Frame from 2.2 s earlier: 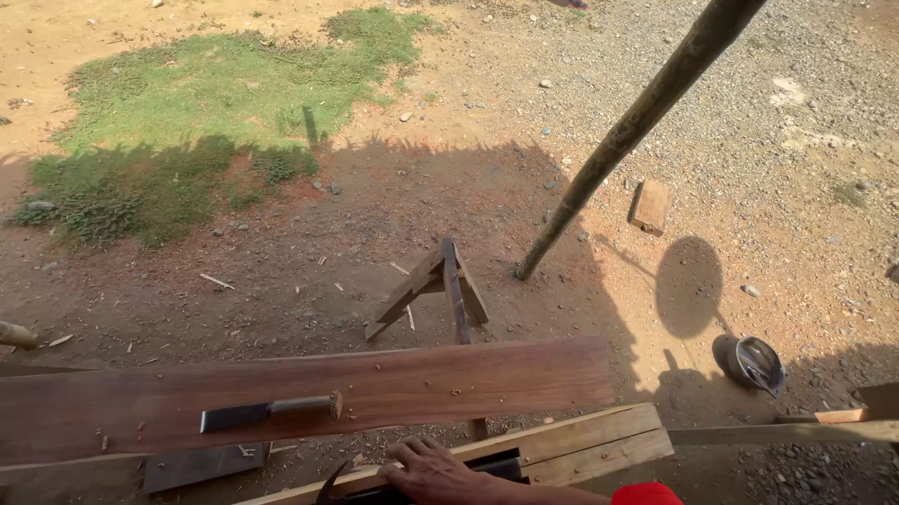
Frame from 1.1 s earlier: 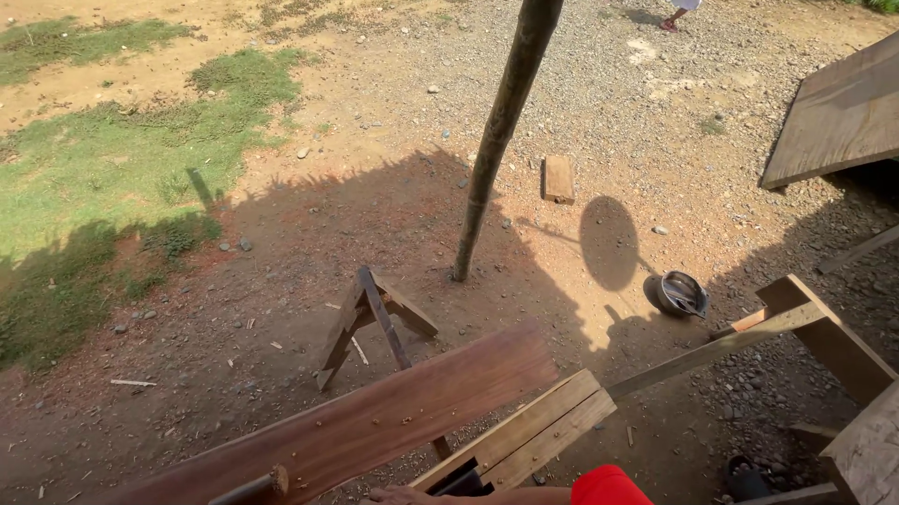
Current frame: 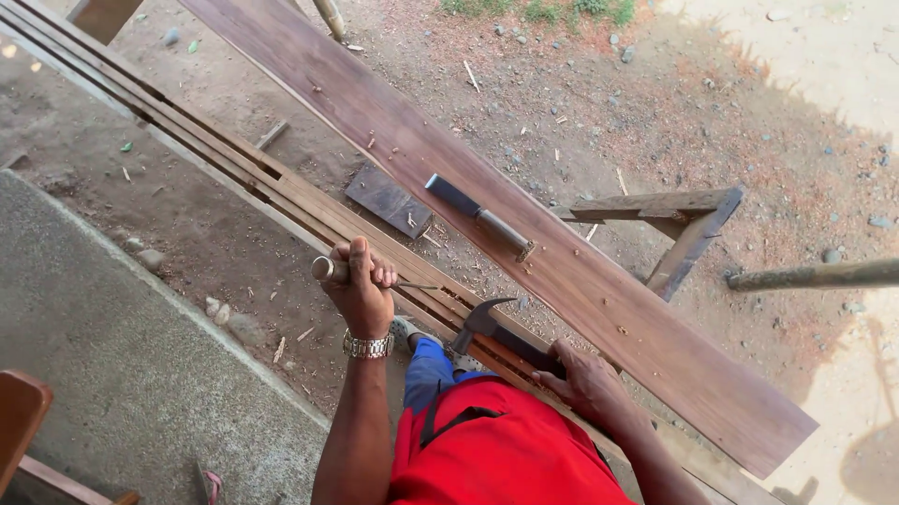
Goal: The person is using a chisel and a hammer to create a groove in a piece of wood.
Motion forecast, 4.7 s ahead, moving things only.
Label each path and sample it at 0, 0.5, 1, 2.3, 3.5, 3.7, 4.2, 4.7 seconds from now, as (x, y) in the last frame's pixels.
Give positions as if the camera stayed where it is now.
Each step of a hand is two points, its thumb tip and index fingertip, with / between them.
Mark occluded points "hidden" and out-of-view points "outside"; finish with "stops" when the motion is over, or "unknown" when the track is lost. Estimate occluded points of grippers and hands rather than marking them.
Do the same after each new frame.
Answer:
claw hammer with black handle: (523, 348) (523, 348) (523, 348) (522, 259) (521, 241) (497, 265) (494, 256) (508, 277)
narrow chisel with wooden handle: (368, 276) (369, 278) (371, 276) (395, 252) (400, 263) (402, 263) (398, 267) (406, 273)
left hand: (358, 242)/(359, 265) (357, 242)/(361, 265) (358, 242)/(363, 266) (418, 224)/(414, 245) (427, 253)/(420, 245) (433, 257)/(426, 235) (425, 248)/(414, 248) (427, 257)/(423, 235)
right hand: (538, 374)/(555, 357) (538, 378)/(557, 361) (538, 380)/(557, 362) (539, 312)/(546, 262) (517, 272)/(531, 177) (524, 281)/(505, 221) (539, 269)/(504, 205) (545, 281)/(486, 236)

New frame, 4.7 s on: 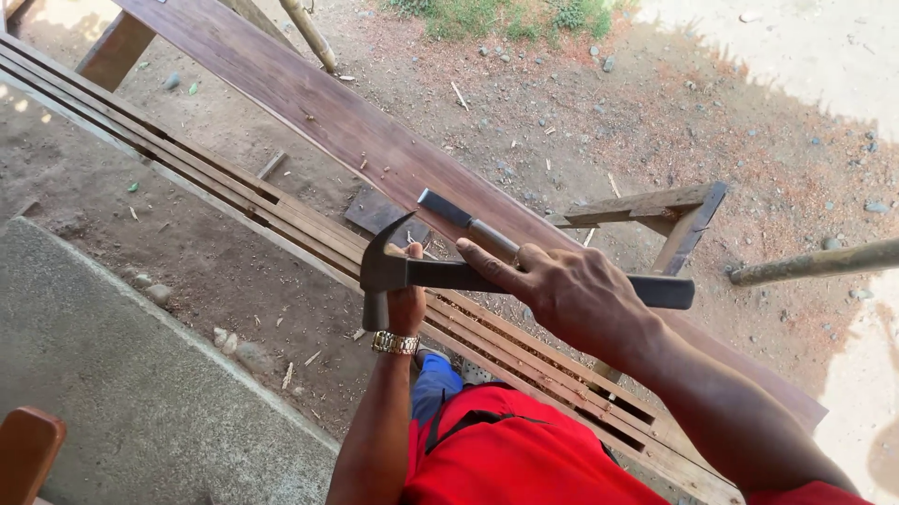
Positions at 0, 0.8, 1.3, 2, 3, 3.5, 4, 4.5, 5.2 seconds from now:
claw hammer with black handle: (492, 278) (490, 275) (484, 287) (483, 285) (504, 282) (520, 286) (512, 281) (511, 284) (493, 283)
narrow chisel with wooden handle: (399, 283) (397, 285) (398, 285) (396, 283) (478, 344) (365, 252) (363, 264) (361, 262) (376, 264)
left hand: (419, 266)/(413, 245) (418, 266)/(417, 244) (419, 270)/(419, 246) (416, 255)/(420, 253) (501, 322)/(488, 331) (342, 210)/(353, 239) (365, 229)/(361, 248) (361, 230)/(360, 249) (404, 248)/(402, 258)
right hand: (527, 279)/(464, 239) (536, 269)/(468, 231) (514, 289)/(466, 245) (508, 288)/(462, 245) (529, 301)/(503, 244) (531, 311)/(524, 248) (519, 307)/(519, 248) (518, 313)/(514, 252) (501, 317)/(494, 243)

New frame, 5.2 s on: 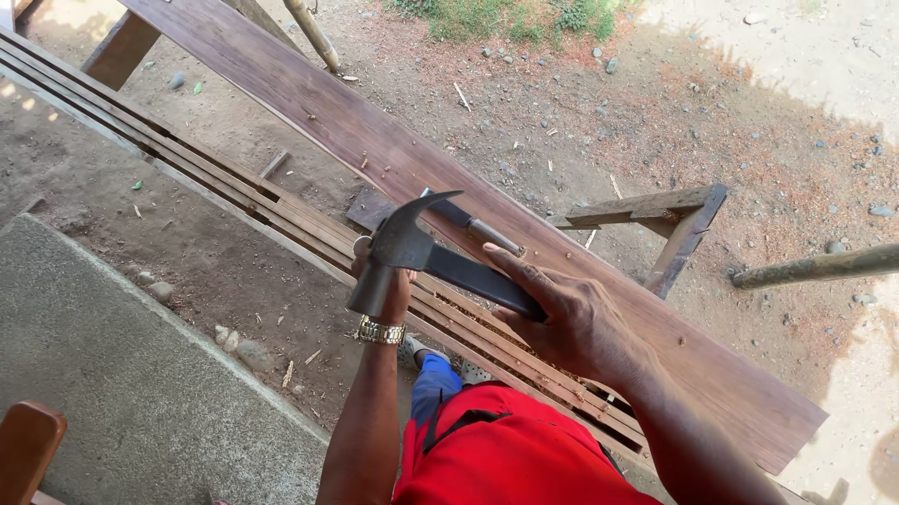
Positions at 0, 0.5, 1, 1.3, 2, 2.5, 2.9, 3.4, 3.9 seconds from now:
claw hammer with black handle: (489, 283) (458, 278) (432, 259) (456, 277) (456, 281) (445, 268) (480, 279) (450, 270) (451, 274)
narrow chisel with wooden handle: (377, 265) (389, 284) (380, 281) (387, 276) (386, 283) stops
left hand: (404, 250)/(402, 259) (405, 248)/(402, 248) (402, 257)/(395, 270) (407, 245)/(406, 259) (409, 257)/(410, 267) (407, 262)/(402, 263) (417, 264)/(417, 245) (413, 260)/(413, 258) (412, 264)/(408, 254)
right hand: (497, 317)/(489, 244) (470, 296)/(448, 224) (475, 276)/(428, 207) (486, 279)/(439, 236) (483, 283)/(431, 237) (478, 281)/(442, 210) (509, 277)/(452, 243) (472, 284)/(444, 227) (491, 281)/(442, 224)

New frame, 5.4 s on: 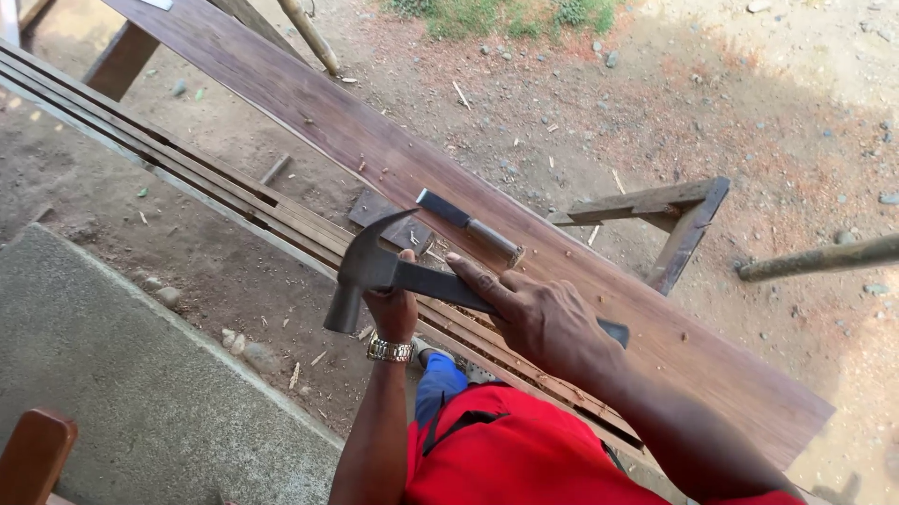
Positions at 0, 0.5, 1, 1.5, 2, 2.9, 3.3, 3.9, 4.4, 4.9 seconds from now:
claw hammer with black handle: (464, 292) (478, 275) (498, 277) (501, 276) (498, 279) (484, 287) (479, 268) (475, 281) (480, 289) (486, 278)
narrow chisel with wooden handle: (389, 292) (493, 329) (357, 284) (360, 275) (361, 275) (409, 287) (405, 283) (399, 289) (406, 288) hidden
left hand: (410, 262)/(408, 253) (504, 324)/(500, 321) (330, 247)/(347, 270) (358, 244)/(362, 267) (360, 243)/(363, 266) (431, 268)/(432, 246) (426, 269)/(416, 260) (425, 268)/(416, 260) (430, 276)/(427, 251) (429, 277)/(416, 259)
right hand: (496, 309)/(459, 258) (501, 304)/(477, 242) (514, 302)/(503, 241) (510, 302)/(505, 239) (509, 304)/(496, 243) (507, 299)/(474, 249) (513, 293)/(484, 228) (509, 291)/(459, 240) (506, 298)/(472, 254) (507, 289)/(492, 223)

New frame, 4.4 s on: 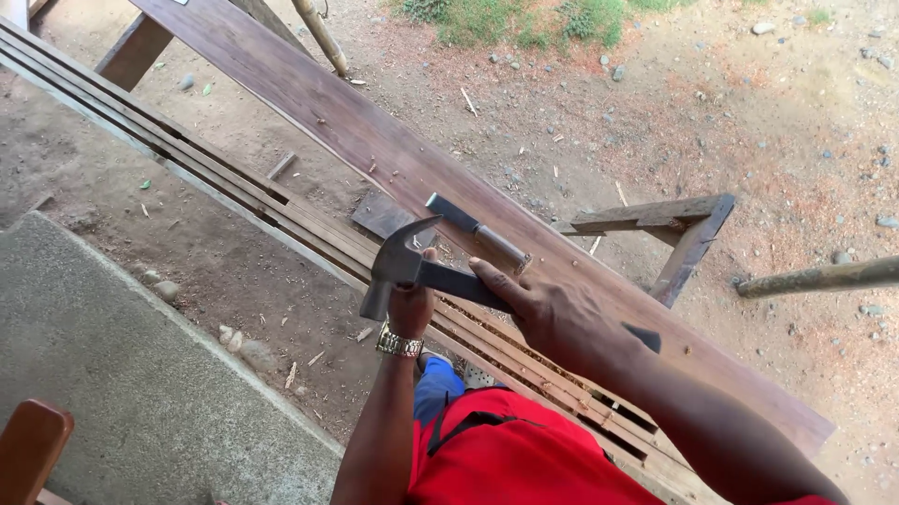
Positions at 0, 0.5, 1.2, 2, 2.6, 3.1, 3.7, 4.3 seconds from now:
claw hammer with black handle: (485, 292) (496, 282) (499, 302) (479, 291) (483, 302) (501, 288) (514, 285) (510, 286)
narrow chisel with wooden handle: (407, 288) hidden hidden (402, 290) (403, 291) (476, 337) (363, 268) (364, 268)
left hand: (431, 276)/(429, 252) (430, 277)/(418, 259) (430, 273)/(429, 252) (425, 278)/(432, 252) (427, 261)/(427, 258) (507, 324)/(484, 334) (346, 232)/(359, 259) (362, 235)/(362, 256)
right hand: (511, 301)/(477, 256) (515, 293)/(504, 226) (511, 309)/(501, 245) (506, 312)/(480, 254) (501, 316)/(478, 259) (531, 310)/(503, 255) (525, 309)/(516, 254) (520, 312)/(515, 255)

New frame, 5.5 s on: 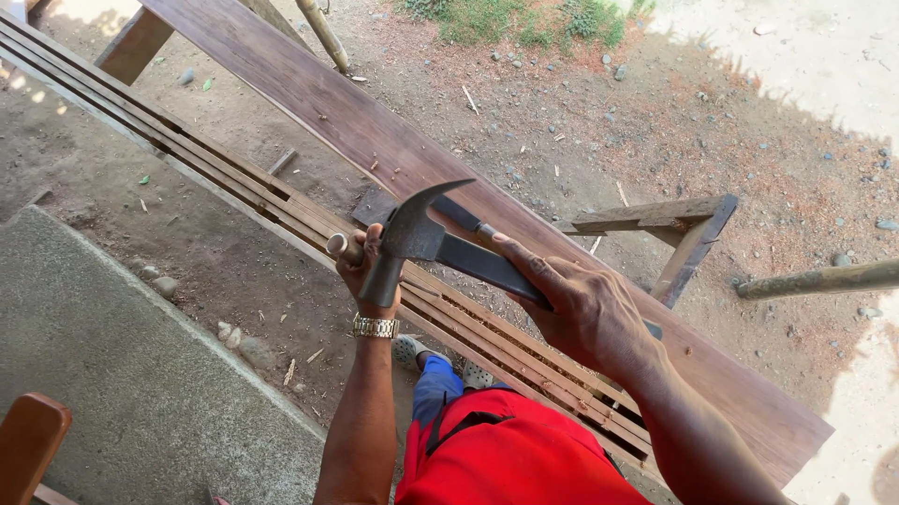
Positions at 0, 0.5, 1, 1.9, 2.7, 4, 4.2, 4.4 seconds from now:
claw hammer with black handle: (499, 271) (456, 262) (448, 273) (456, 262) (456, 276) (482, 283) (476, 277) (483, 283)
narrow chisel with wooden handle: (365, 261) (378, 276) (382, 280) (387, 283) hidden (395, 284) stops
left hand: (373, 235)/(373, 244) (399, 254)/(390, 259) (401, 246)/(403, 249) (405, 255)/(403, 266) (404, 251)/(406, 246) (412, 242)/(414, 253) (414, 242)/(415, 255) (414, 249)/(420, 248)
right hand: (513, 297)/(498, 232) (475, 283)/(457, 203) (486, 279)/(428, 229) (491, 274)/(456, 202) (483, 276)/(460, 207) (516, 288)/(462, 242) (511, 292)/(469, 235) (510, 297)/(475, 245)

